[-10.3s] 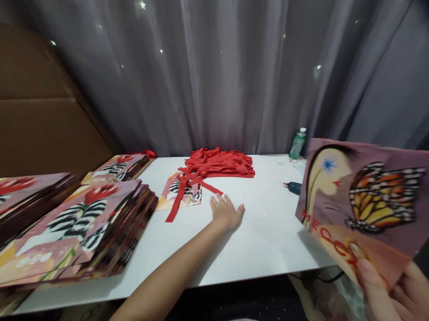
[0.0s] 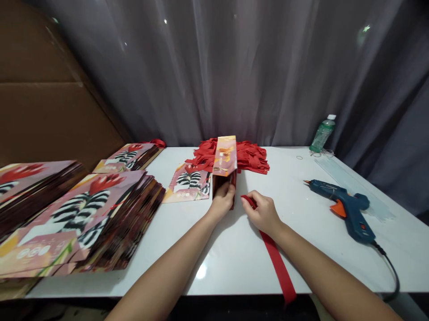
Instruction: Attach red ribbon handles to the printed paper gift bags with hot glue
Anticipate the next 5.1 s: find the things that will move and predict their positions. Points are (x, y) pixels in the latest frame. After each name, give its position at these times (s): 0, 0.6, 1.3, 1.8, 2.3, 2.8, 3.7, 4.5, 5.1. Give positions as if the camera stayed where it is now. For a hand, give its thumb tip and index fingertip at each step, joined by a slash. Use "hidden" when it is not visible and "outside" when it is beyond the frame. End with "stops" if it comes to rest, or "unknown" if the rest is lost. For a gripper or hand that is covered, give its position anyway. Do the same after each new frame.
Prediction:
pink printed paper gift bag: (225, 165) (222, 166) (227, 167) (232, 166) (238, 167) (237, 168) (227, 165) (224, 163) (222, 163)
red ribbon strip: (273, 254) (268, 256) (269, 257) (270, 257) (274, 258) (272, 257) (261, 255) (261, 256) (263, 230)
left hand: (231, 181)/(230, 194) (234, 182)/(234, 195) (238, 182)/(236, 194) (244, 185)/(240, 195) (250, 189)/(244, 197) (249, 188)/(247, 194) (239, 185)/(235, 191) unknown
right hand: (244, 200)/(246, 206) (242, 204)/(243, 212) (242, 206)/(245, 212) (244, 208)/(245, 215) (246, 213)/(247, 220) (247, 210)/(249, 213) (243, 206)/(244, 214) (242, 208)/(242, 216) (269, 249)/(270, 252)

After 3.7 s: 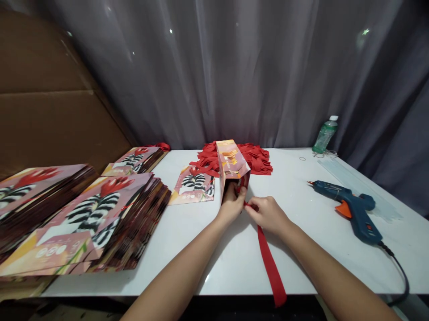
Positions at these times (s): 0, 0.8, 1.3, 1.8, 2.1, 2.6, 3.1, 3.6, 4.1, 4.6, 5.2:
red ribbon strip: (267, 254) (266, 255) (268, 229) (282, 252) (254, 227) (257, 222) (259, 224) (261, 222) stops
right hand: (248, 206)/(249, 214) (247, 208)/(247, 216) (276, 246)/(277, 249) unknown

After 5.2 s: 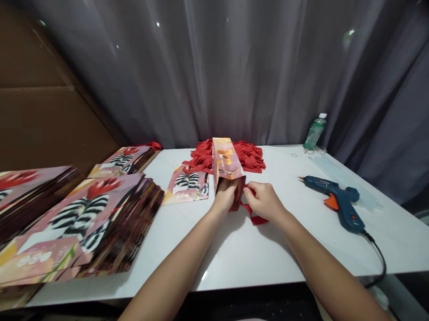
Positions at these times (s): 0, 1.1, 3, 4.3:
pink printed paper gift bag: (227, 165) (236, 166) (239, 180) (238, 176)
red ribbon strip: (257, 220) (257, 223) (255, 250) (250, 240)
left hand: (239, 176)/(240, 176) (249, 186)/(247, 183) (254, 205)/(256, 203) (229, 207)/(233, 201)
right hand: (247, 189)/(252, 199) (242, 192)/(249, 198) (264, 224)/(254, 218) (255, 200)/(252, 203)

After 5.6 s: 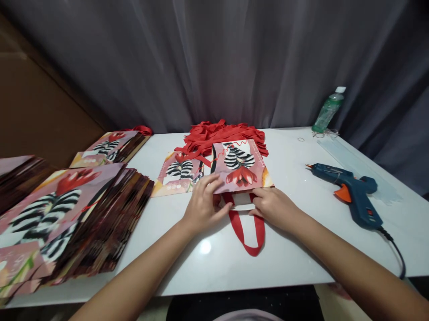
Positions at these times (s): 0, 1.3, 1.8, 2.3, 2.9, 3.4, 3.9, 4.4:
red ribbon strip: (253, 251) (238, 239) (242, 245) (253, 258) (258, 263) (258, 262) (255, 259) (255, 259)
left hand: (226, 200)/(223, 182) (228, 206)/(227, 176) (229, 205)/(227, 175) (230, 204)/(227, 174) (229, 203)/(227, 173) (231, 203)/(228, 174) (231, 203)/(233, 180) (234, 231)/(240, 208)
right hand: (250, 210)/(256, 208) (233, 250)/(230, 229) (231, 258)/(227, 231) (254, 246)/(242, 233) (268, 241)/(257, 224) (273, 240)/(258, 227) (264, 214)/(259, 203) (261, 215)/(257, 206)

